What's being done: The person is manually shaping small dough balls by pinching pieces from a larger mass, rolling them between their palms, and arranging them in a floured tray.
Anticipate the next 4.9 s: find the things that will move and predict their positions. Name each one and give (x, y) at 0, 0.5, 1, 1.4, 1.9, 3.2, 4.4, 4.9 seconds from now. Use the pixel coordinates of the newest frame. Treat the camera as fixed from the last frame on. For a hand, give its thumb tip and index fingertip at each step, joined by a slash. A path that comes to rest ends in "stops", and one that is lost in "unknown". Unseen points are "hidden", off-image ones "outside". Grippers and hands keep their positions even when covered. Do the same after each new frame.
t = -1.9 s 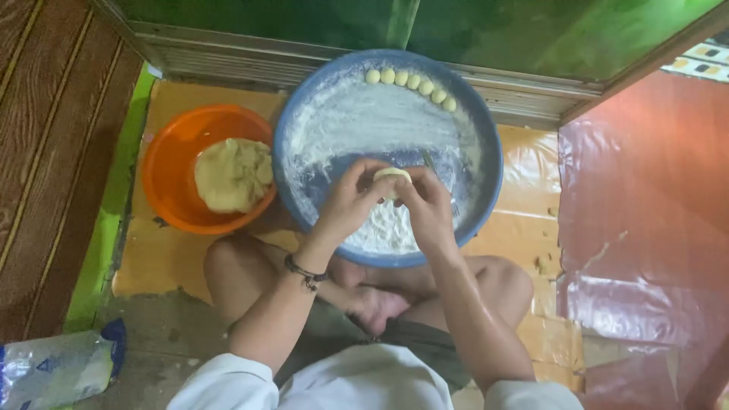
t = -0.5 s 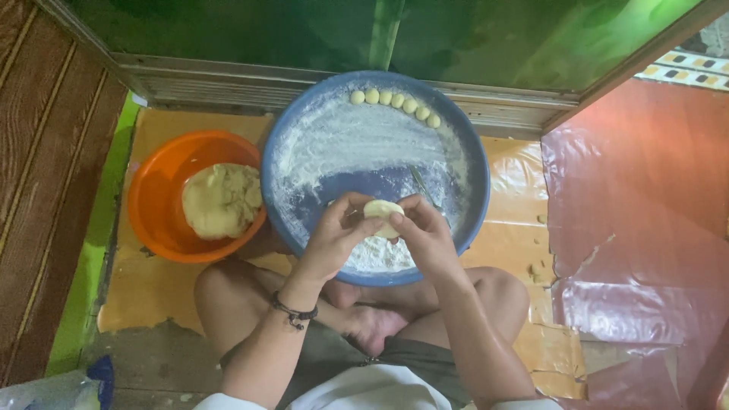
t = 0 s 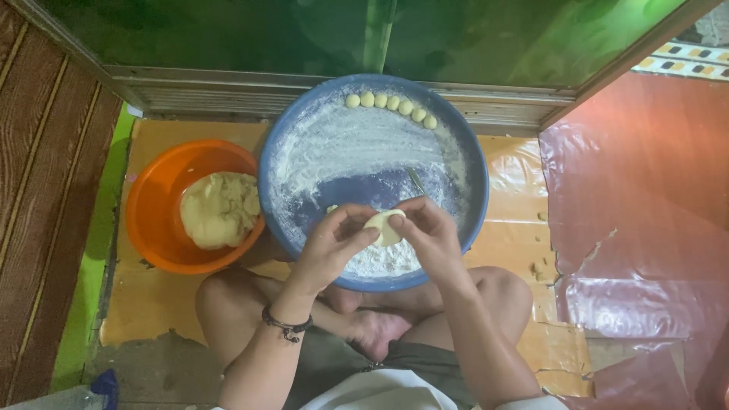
flattened piece of dough: (385, 225) (376, 230) (371, 230) (386, 225) (380, 228) (364, 219) (375, 225) (375, 224)
left hand: (382, 234)/(377, 214) (379, 223)/(374, 214) (373, 219)/(371, 215) (383, 225)/(380, 224) (379, 237)/(374, 220) (362, 213)/(360, 208) (375, 221)/(373, 217) (368, 211)/(374, 206)
right hand: (394, 218)/(393, 215) (386, 226)/(380, 225) (377, 232)/(374, 222) (397, 218)/(391, 215) (397, 218)/(389, 221) (373, 209)/(371, 204) (385, 212)/(385, 218) (385, 215)/(382, 225)

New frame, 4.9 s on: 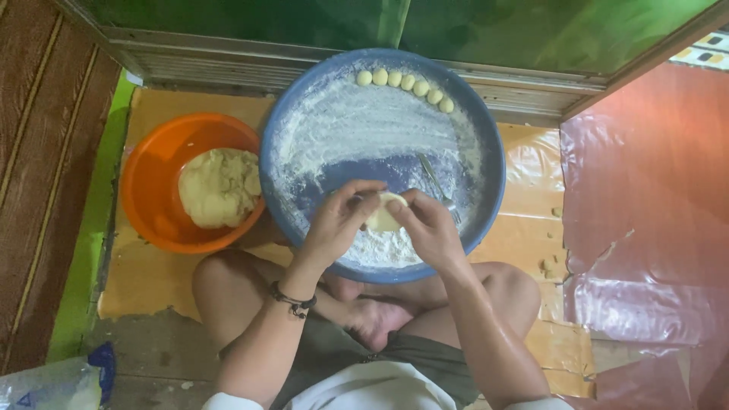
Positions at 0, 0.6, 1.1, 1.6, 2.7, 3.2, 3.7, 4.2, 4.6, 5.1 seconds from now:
flattened piece of dough: (385, 212) (377, 217) (368, 220) (369, 214) (373, 219) (378, 215) (373, 225) (371, 212) (377, 208) (367, 220)
left hand: (379, 198)/(385, 193) (381, 201)/(380, 197) (379, 204)/(372, 204) (375, 195)/(371, 200) (375, 202)/(369, 201) (372, 196)/(379, 198) (375, 198)/(374, 202) (371, 201)/(370, 194) (375, 212)/(366, 200) (372, 206)/(368, 199)
right hand: (396, 203)/(391, 213) (388, 207)/(388, 215) (376, 218)/(373, 210) (387, 207)/(378, 216) (388, 209)/(384, 206) (391, 204)/(390, 205) (381, 209)/(376, 213) (385, 207)/(387, 192) (400, 201)/(394, 200) (381, 220)/(381, 209)

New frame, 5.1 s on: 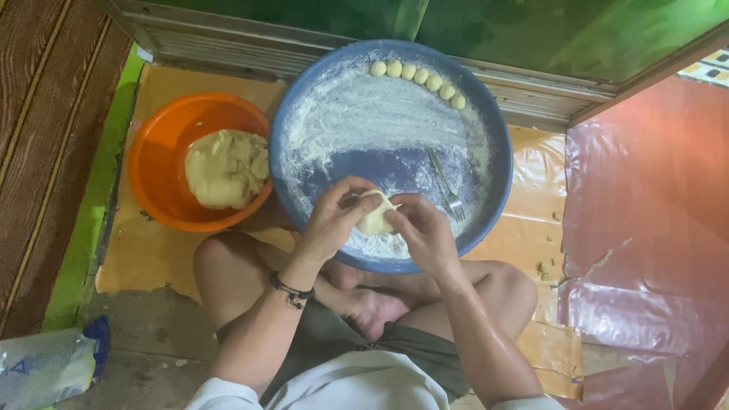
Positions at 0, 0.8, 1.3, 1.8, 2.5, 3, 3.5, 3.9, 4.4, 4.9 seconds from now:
flattened piece of dough: (376, 213) (374, 216) (384, 219) (390, 208) (387, 213) (386, 218) (393, 221) (383, 219) (383, 216) (388, 213)
left hand: (383, 198)/(378, 192) (388, 206)/(383, 202) (389, 206)/(386, 206) (385, 204)/(379, 202) (392, 209)/(389, 203) (388, 208)/(387, 204) (398, 216)/(396, 199) (391, 204)/(391, 200) (384, 195)/(384, 198) (382, 200)/(386, 200)
right hand: (390, 214)/(391, 203) (392, 211)/(388, 208) (392, 213)/(392, 210) (409, 202)/(403, 203) (406, 203)/(401, 204) (403, 207)/(400, 204) (411, 203)/(404, 203) (391, 216)/(389, 206) (395, 211)/(396, 210) (401, 201)/(401, 199)

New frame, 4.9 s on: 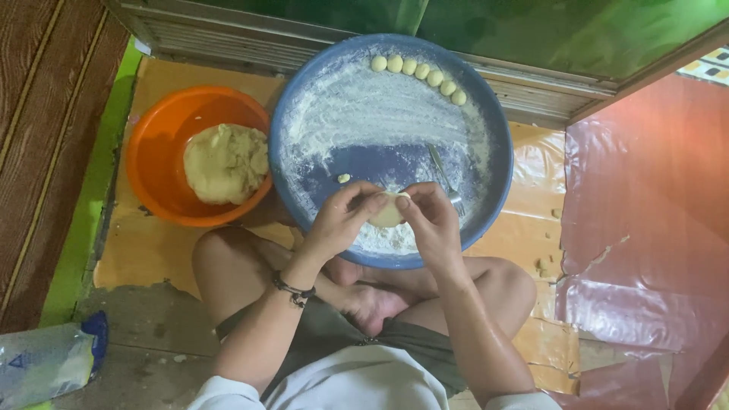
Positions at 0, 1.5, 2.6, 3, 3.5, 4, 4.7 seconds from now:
left hand: (383, 196)/(386, 197) (393, 201)/(391, 198) (388, 199)/(385, 196) (390, 208)/(388, 199) stops
right hand: (402, 198)/(402, 196) (391, 218)/(391, 211) (411, 202)/(406, 201) (400, 209)/(396, 211) (399, 207)/(394, 206) (401, 211)/(394, 202) (410, 205)/(408, 205)

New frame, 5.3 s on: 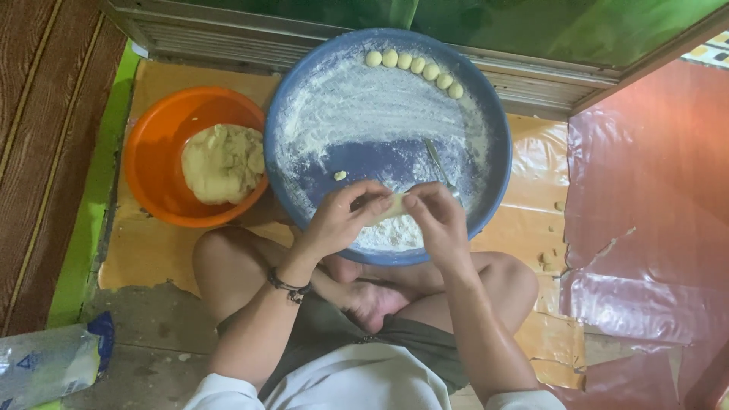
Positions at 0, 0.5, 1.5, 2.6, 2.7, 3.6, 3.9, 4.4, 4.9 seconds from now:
right hand: (411, 199)/(408, 200) (402, 197)/(397, 203) (401, 198)/(397, 198) (403, 189)/(391, 192) (404, 188)/(393, 192) (410, 194)/(404, 190) (405, 196)/(404, 194) (400, 198)/(395, 199) (415, 184)/(407, 188)

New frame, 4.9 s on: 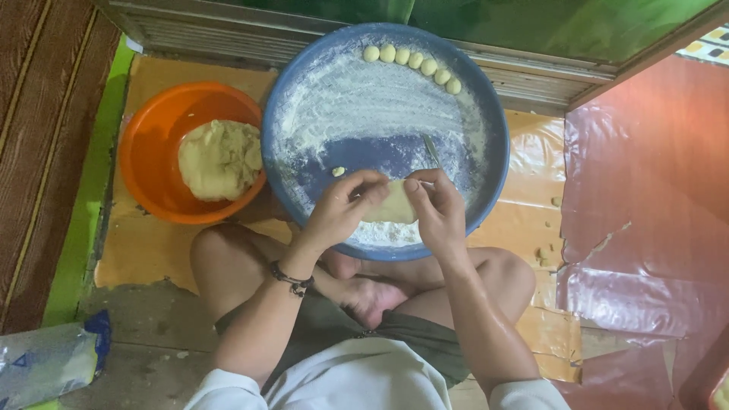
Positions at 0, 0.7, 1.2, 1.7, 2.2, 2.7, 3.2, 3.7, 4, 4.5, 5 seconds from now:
flattened piece of dough: (391, 202) (390, 191) (387, 208) (351, 239) (364, 231) (400, 203) (397, 198) (386, 200) (386, 199) (400, 194) (389, 180)
left hand: (387, 188)/(389, 187) (371, 175)/(376, 176) (343, 173)/(388, 159) (338, 164)/(395, 147) (337, 160)/(401, 137) (360, 188)/(400, 175) (346, 191)/(392, 174) (344, 185)/(391, 165) (370, 191)/(384, 162) (374, 191)/(379, 173) (385, 199)/(389, 181)
right hand: (414, 180)/(406, 184) (412, 189)/(412, 170) (366, 273)/(355, 220) (412, 236)/(397, 208) (394, 214)/(394, 197) (418, 178)/(416, 169) (422, 170)/(414, 166) (380, 224)/(379, 213) (411, 199)/(410, 194) (430, 195)/(431, 188) (392, 192)/(395, 187)

